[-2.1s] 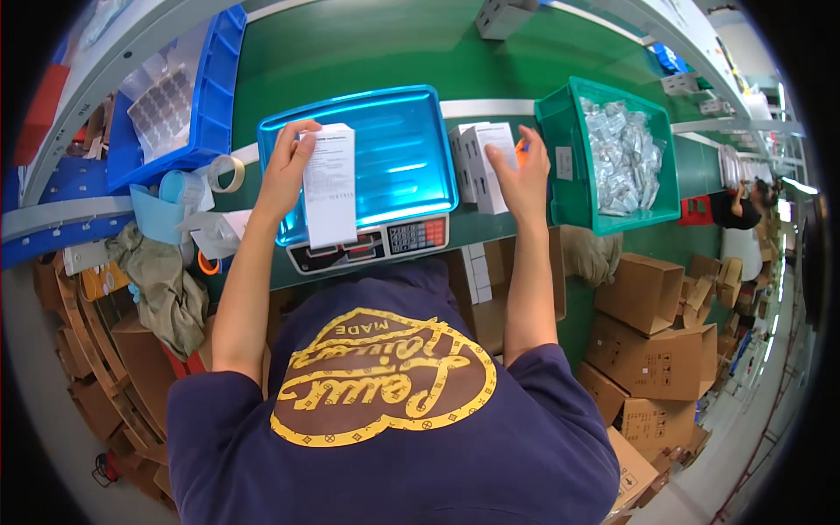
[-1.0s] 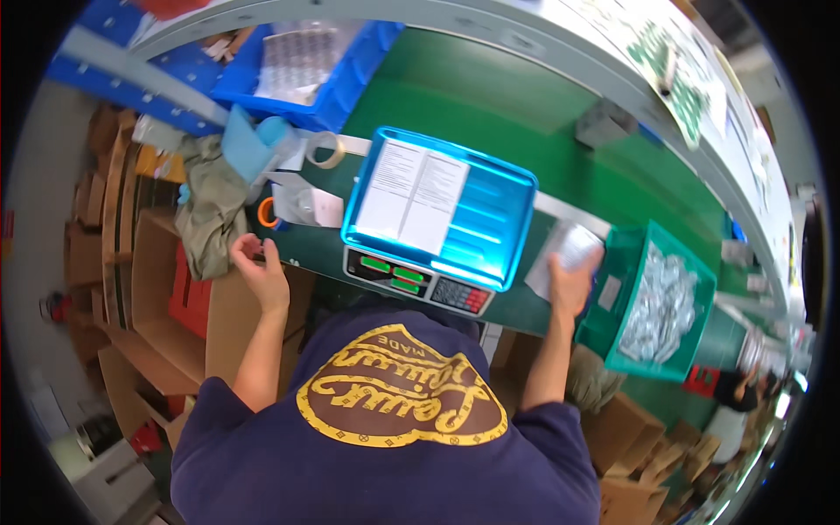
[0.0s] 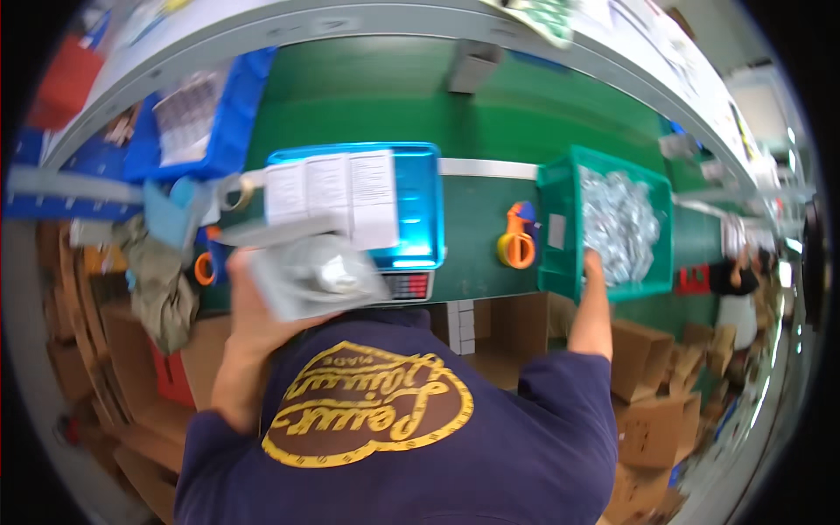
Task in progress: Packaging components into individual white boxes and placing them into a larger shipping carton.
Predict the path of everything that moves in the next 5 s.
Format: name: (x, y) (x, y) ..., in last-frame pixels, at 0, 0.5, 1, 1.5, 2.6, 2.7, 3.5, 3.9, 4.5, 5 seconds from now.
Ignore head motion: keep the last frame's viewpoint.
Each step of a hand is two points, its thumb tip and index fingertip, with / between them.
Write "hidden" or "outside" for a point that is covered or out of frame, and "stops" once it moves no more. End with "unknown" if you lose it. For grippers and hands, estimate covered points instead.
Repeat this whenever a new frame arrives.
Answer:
white printed product box: (312, 273) (344, 317) (311, 343) (302, 367) (319, 356) (320, 356) (288, 355) (446, 244) (405, 190) (405, 190)
white printed product box: (472, 67) (472, 67) (472, 67) (472, 67) (472, 67) (472, 67) (472, 67) (472, 67) (472, 67) (450, 74)
small clear bag of parts: hidden (572, 240) (318, 308) hidden hidden hidden hidden hidden hidden hidden
left hand: (319, 302)/(272, 231) (344, 307)/(323, 245) (330, 357)/(291, 260) (315, 360)/(304, 305) (334, 360)/(319, 299) (334, 360)/(319, 298) (298, 349)/(281, 292) (315, 252)/(312, 211) (317, 93)/(305, 77) (390, 107)/(397, 71)
right hand: (594, 253)/(599, 253) (576, 248)/(606, 219) (341, 346)/(328, 313) (329, 361)/(317, 311) (348, 342)/(327, 328) (344, 342)/(323, 321) (304, 341)/(284, 302) (495, 179)/(478, 179) (572, 189)/(564, 189) (583, 249)/(591, 239)

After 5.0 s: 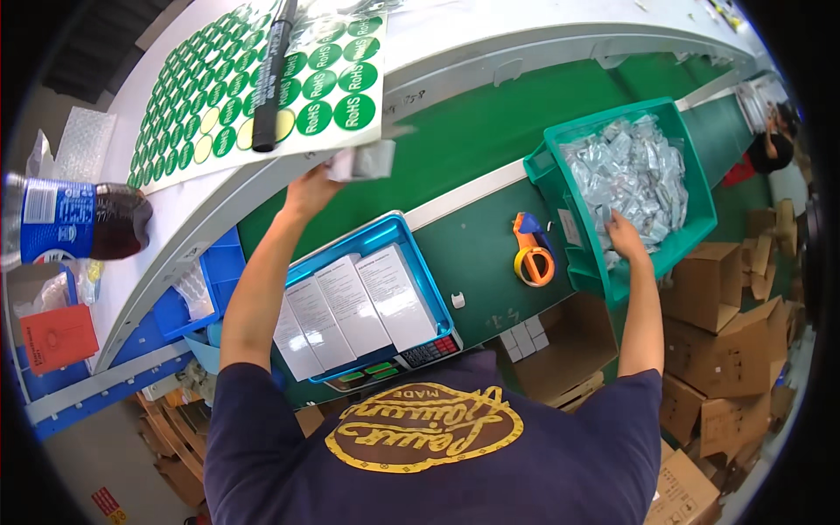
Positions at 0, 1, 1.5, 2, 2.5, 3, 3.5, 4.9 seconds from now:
white printed product box: (361, 161) (311, 401) (379, 435) (400, 427) (400, 423) (332, 302) (335, 285) (258, 371)
small clear bag of parts: (612, 220) (285, 447) hidden hidden hidden hidden hidden hidden
left hand: (348, 182)/(335, 144) (365, 405)/(264, 378) (389, 445)/(347, 399) (410, 431)/(374, 381) (398, 431)/(370, 391) (299, 276)/(286, 263) (230, 366)/(234, 356) (267, 390)/(223, 356)
right hand: (606, 226)/(611, 210) (321, 469)/(306, 456) (383, 437)/(372, 398) (387, 423)/(371, 396) (403, 432)/(369, 407) (308, 264)/(307, 247) (471, 271)/(470, 287) (343, 331)/(336, 286)

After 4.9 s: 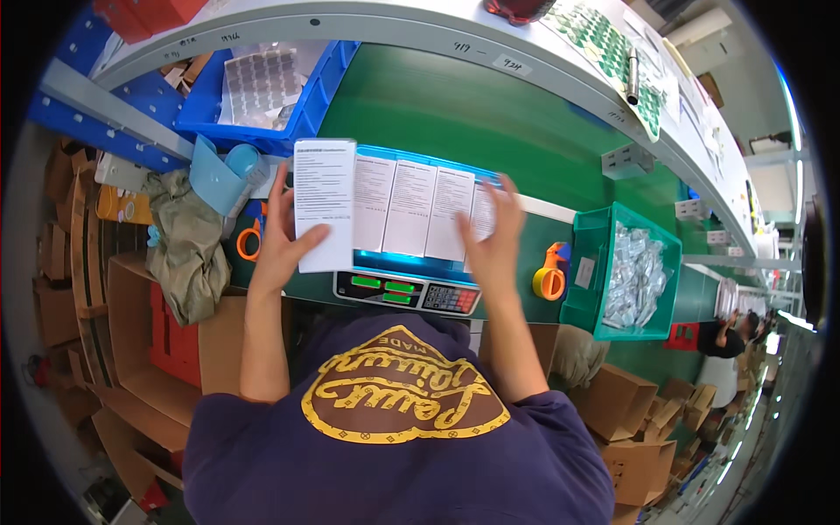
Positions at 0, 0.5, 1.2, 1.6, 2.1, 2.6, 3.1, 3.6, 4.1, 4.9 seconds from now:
white printed product box: (371, 203) (380, 212) (498, 305) (522, 363) (513, 334) (490, 322) (488, 324) (500, 324) hidden hidden
white printed product box: (409, 209) (419, 212) (589, 325) (545, 380) (522, 350) (491, 337) (487, 338) (499, 339) hidden hidden
white printed product box: (449, 214) (460, 218) (601, 323) (551, 395) (522, 366) (487, 350) (483, 350) (489, 352) hidden hidden
white printed product box: (483, 220) (493, 232) (636, 332) (566, 406) (527, 380) (487, 361) (482, 361) (488, 365) hidden hidden
white printed product box: (324, 205) (337, 201) (471, 313) (512, 352) (509, 320) (488, 309) (490, 313) (502, 312) hidden hidden
white printed product box: (626, 161) (626, 161) (626, 161) (626, 161) (626, 161) (626, 161) (626, 161) (626, 161) (626, 161) (621, 195)
left hand: (332, 227)/(293, 164) (339, 216)/(331, 182) (332, 262)/(340, 229) (479, 358)/(472, 332) (498, 322)/(493, 305) (491, 303)/(484, 297) (479, 306)/(487, 308) (470, 326)/(468, 321) (548, 183)/(546, 159) (592, 209)/(607, 161)
right hand: (456, 223)/(483, 186) (490, 222)/(510, 215) (645, 327)/(644, 310) (566, 403)/(567, 411) (522, 380)/(524, 387) (484, 365)/(485, 370) (470, 361)/(472, 360) (459, 360)/(449, 362) (616, 322)/(616, 314) (649, 335)/(649, 329)

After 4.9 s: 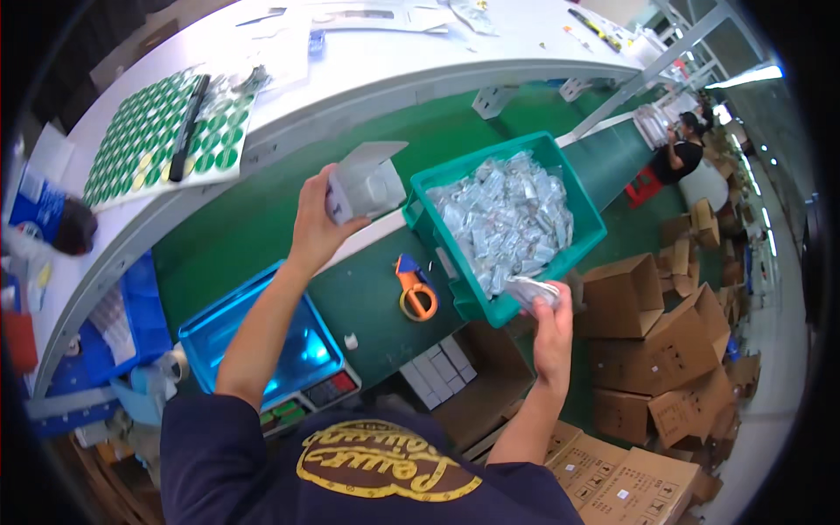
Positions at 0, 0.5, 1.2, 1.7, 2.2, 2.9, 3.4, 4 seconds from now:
white printed product box: (364, 190) (325, 365) (299, 468) (264, 472) (269, 462) (297, 431) (220, 368) (226, 367)
small clear bag of parts: (532, 293) (330, 382) hidden hidden hidden hidden hidden hidden
left hand: (364, 221)/(334, 165) (355, 367)/(272, 355) (303, 451)/(280, 416) (270, 475)/(226, 419) (274, 466)/(227, 396) (290, 427)/(242, 373) (193, 353)/(185, 335) (355, 158)/(344, 133)
right hand: (534, 293)/(534, 282) (344, 406)/(334, 384) (287, 446)/(280, 416) (246, 450)/(236, 425) (246, 431)/(236, 414) (277, 410)/(252, 397) (394, 236)/(396, 225) (470, 247)/(485, 243)

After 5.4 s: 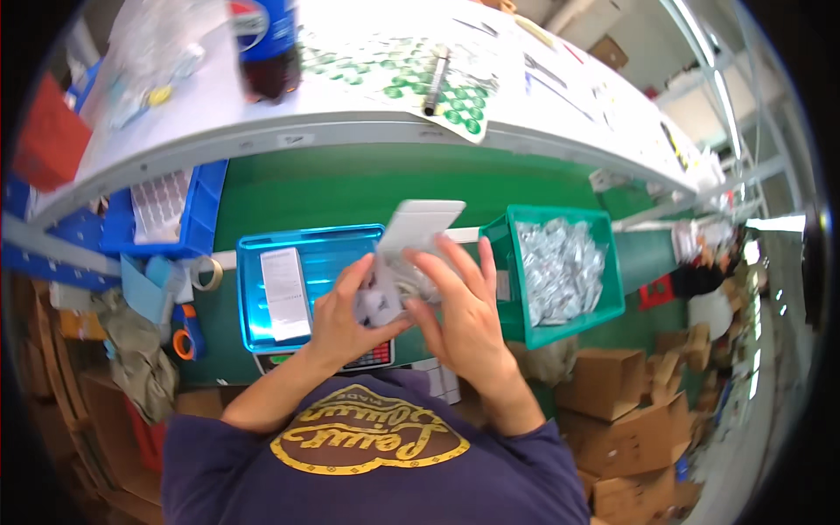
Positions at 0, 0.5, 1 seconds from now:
white printed product box: (394, 282) (339, 359) (326, 366)
left hand: (406, 323)/(364, 253) (355, 365)/(345, 317) (348, 373)/(330, 303)
right hand: (422, 300)/(428, 257) (363, 347)/(362, 319) (352, 342)/(334, 317)

